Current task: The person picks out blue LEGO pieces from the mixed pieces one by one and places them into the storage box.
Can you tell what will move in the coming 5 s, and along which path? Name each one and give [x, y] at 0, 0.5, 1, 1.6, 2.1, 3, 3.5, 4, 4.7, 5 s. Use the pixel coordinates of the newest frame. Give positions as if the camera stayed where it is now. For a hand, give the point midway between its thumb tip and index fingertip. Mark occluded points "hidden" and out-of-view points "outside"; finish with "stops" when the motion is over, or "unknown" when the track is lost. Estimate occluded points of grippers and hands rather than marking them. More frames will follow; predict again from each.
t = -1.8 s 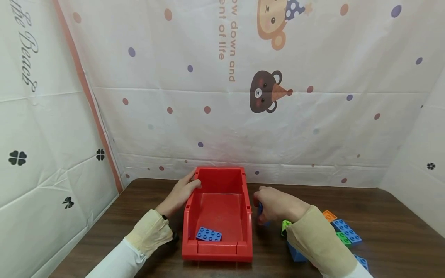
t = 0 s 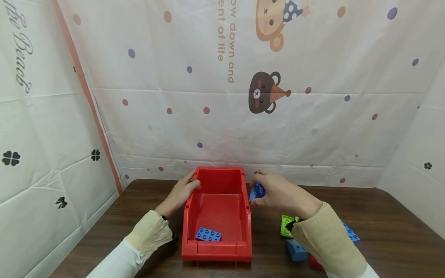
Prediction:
flat blue LEGO plate: [257, 192] [253, 189] [243, 188] [235, 185] [232, 186] [224, 198] [224, 205] [223, 211] [225, 218] [225, 220]
right hand: [253, 200] [248, 195] [239, 193] [230, 192] [227, 192] [220, 204] [220, 212] [219, 218] [222, 224] [223, 225]

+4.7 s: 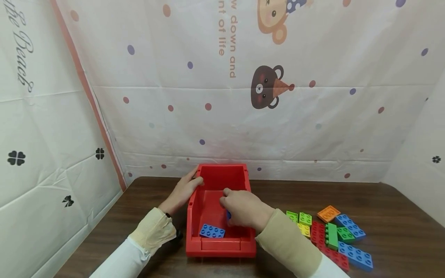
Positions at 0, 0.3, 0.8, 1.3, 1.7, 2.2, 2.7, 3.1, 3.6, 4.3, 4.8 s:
right hand: [226, 221] [227, 222] [229, 223] [230, 224] [231, 225] [231, 226] [230, 227] [230, 229] [229, 231] stops

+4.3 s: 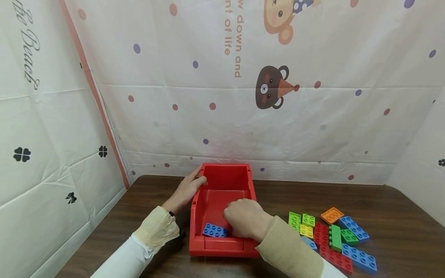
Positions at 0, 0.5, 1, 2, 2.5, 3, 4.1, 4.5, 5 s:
right hand: [233, 232] [233, 233] [233, 233] [231, 232] [227, 232] [227, 227] [235, 216] [242, 211] [249, 209]

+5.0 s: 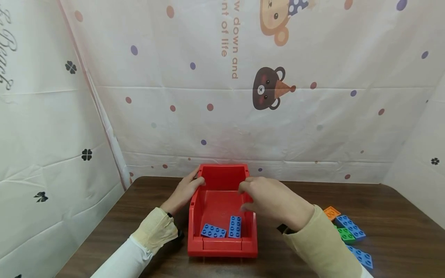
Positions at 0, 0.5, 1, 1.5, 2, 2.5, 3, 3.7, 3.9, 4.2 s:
right hand: [244, 208] [253, 202] [264, 197] [269, 197] [269, 199] [274, 209] [275, 218] [279, 229] [281, 232] [285, 232]

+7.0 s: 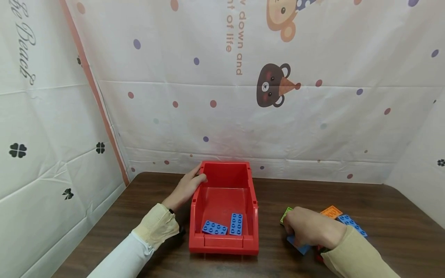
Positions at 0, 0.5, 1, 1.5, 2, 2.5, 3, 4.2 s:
curved blue LEGO brick: [298, 245] [293, 238] [287, 230] [279, 221] [276, 215] [272, 208] [269, 201] [258, 193]

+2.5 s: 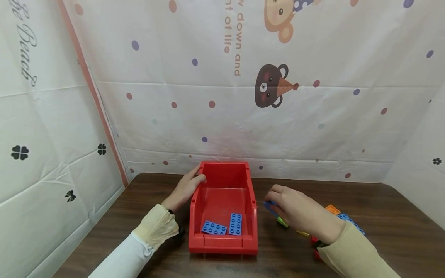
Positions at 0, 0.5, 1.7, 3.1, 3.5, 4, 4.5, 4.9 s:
curved blue LEGO brick: [271, 208] [268, 201] [257, 193] [229, 195] [225, 200] [220, 203] stops
right hand: [270, 212] [266, 205] [256, 198] [227, 201] [223, 207] [219, 209] [214, 208] [216, 211]

